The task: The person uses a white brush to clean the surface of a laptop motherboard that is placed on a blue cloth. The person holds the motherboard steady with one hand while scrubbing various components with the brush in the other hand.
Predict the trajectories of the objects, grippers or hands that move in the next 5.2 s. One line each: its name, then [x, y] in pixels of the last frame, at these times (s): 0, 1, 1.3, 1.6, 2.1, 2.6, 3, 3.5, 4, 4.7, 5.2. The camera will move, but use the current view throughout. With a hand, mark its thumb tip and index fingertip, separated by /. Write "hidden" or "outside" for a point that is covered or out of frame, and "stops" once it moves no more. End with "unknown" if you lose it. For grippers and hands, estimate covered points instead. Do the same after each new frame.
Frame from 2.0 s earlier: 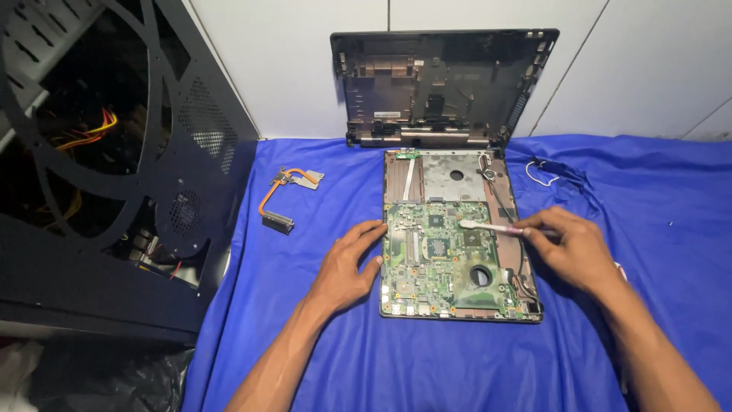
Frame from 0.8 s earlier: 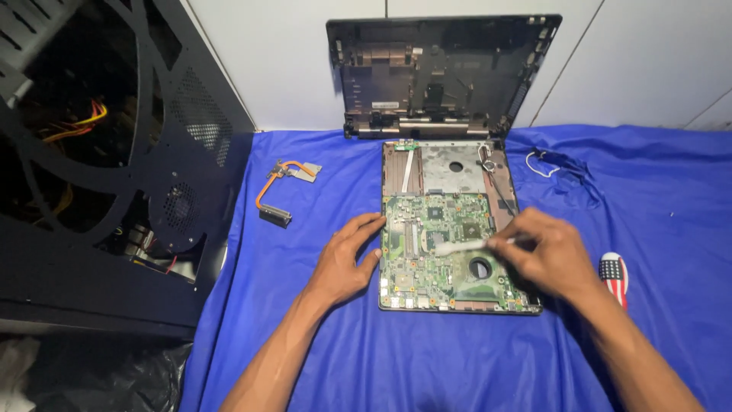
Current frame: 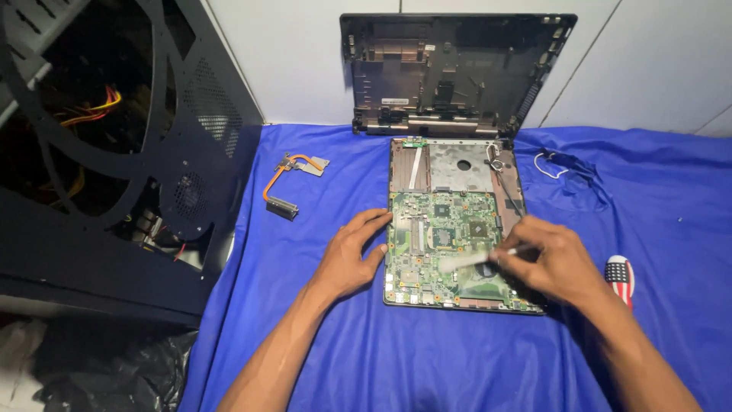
white and pink toothbrush: [482, 257] [487, 264] [484, 270] [487, 279] [487, 276] [464, 264] [462, 261] [467, 227] [432, 224] [421, 229] [430, 220]
right hand: [495, 255]/[508, 252] [499, 241]/[516, 252] [501, 240]/[520, 260] [507, 249]/[525, 262] [508, 250]/[522, 261] [472, 244]/[492, 258] [479, 239]/[497, 249] [491, 235]/[488, 226] [450, 267]/[437, 249] [428, 265]/[425, 253] [443, 255]/[440, 238]

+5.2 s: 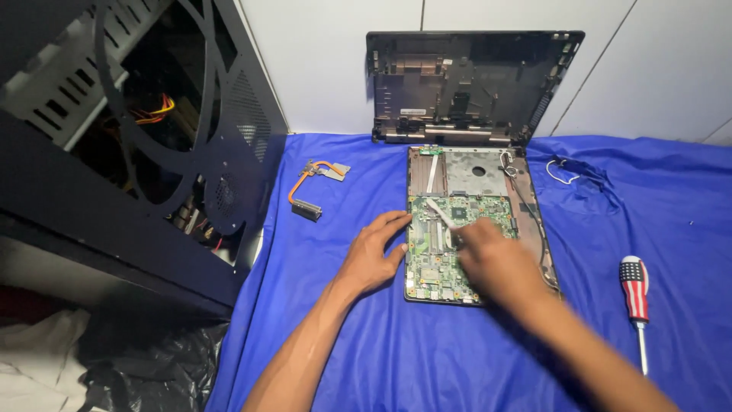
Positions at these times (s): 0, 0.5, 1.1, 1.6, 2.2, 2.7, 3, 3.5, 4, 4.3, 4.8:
white and pink toothbrush: [450, 222] [509, 215] [495, 217] [497, 211] [518, 213] [519, 218] [515, 222] [514, 225] [507, 227] [508, 219] [527, 210]
left hand: [404, 248]/[413, 216] [404, 249]/[411, 218] [409, 246]/[413, 216] [408, 244]/[412, 214] [407, 246]/[411, 216] [325, 192]/[323, 218] [402, 230]/[391, 241] [385, 221]/[369, 236] [416, 247]/[412, 235] stops
right hand: [463, 255]/[459, 239] [539, 225]/[521, 215] [529, 231]/[508, 219] [528, 227]/[508, 215] [542, 225]/[531, 217] [545, 227]/[539, 219] [533, 232]/[534, 224] [531, 237]/[532, 227] [527, 240]/[520, 229] [527, 236]/[523, 224] [558, 229]/[544, 216]

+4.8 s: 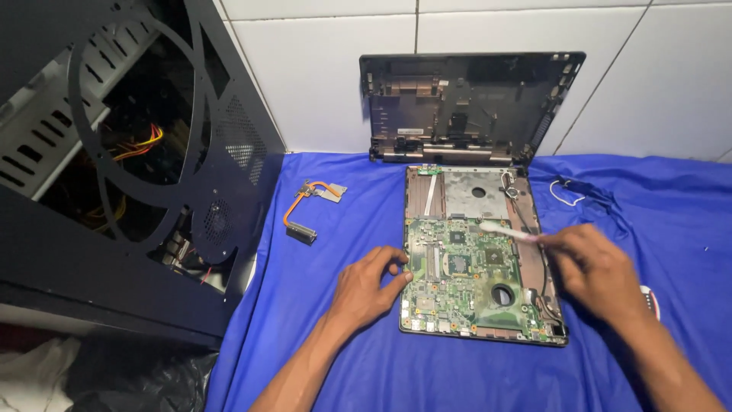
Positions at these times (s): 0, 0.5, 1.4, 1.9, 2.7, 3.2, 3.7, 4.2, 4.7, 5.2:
white and pink toothbrush: [525, 236] [532, 240] [531, 244] [527, 255] [531, 246] [527, 250] [534, 243] [541, 235] stops
right hand: [558, 256]/[543, 242] [567, 255]/[555, 246] [563, 253]/[551, 248] [555, 257]/[554, 253] [550, 255]/[555, 250] [551, 255]/[555, 251] [557, 248]/[562, 245] [564, 246]/[567, 241] [564, 245]/[565, 241] [556, 245]/[558, 240]

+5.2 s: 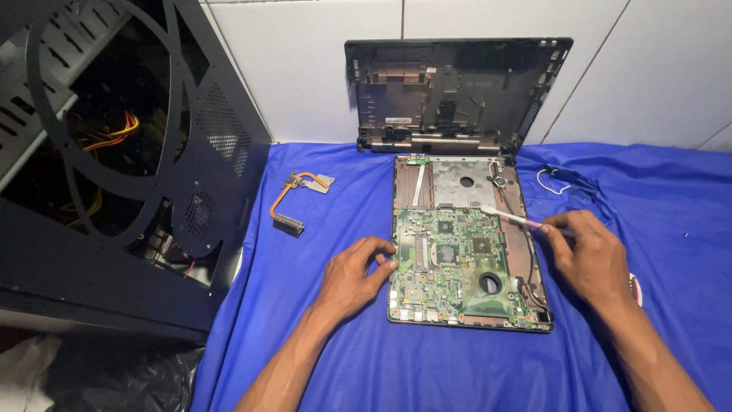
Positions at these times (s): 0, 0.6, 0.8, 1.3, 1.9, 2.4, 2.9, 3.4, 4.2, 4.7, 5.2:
white and pink toothbrush: [525, 221] [518, 229] [534, 226] [528, 227] [524, 223] [525, 224] [516, 224] [514, 227] [518, 228] [523, 233] [522, 237]
right hand: [542, 232]/[545, 227] [541, 237]/[545, 233] [559, 234]/[561, 231] [551, 235]/[557, 233] [542, 231]/[548, 231] [547, 235]/[553, 231] [534, 234]/[541, 231] [537, 235]/[543, 234] [542, 235]/[548, 234] [544, 236]/[556, 237] [544, 238]/[555, 238]

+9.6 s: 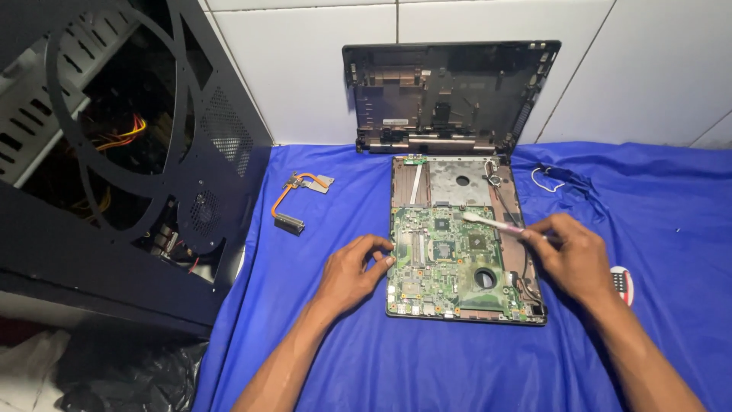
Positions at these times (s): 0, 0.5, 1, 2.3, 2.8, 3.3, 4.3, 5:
white and pink toothbrush: [509, 228] [509, 232] [513, 227] [518, 220] [513, 220] [510, 230] [514, 228] [521, 219]
right hand: [525, 236]/[535, 233] [530, 237]/[540, 235] [533, 234]/[543, 233] [533, 230]/[544, 231] [532, 228]/[544, 231] [530, 232]/[541, 235] [532, 230]/[547, 233] [534, 229]/[549, 232]

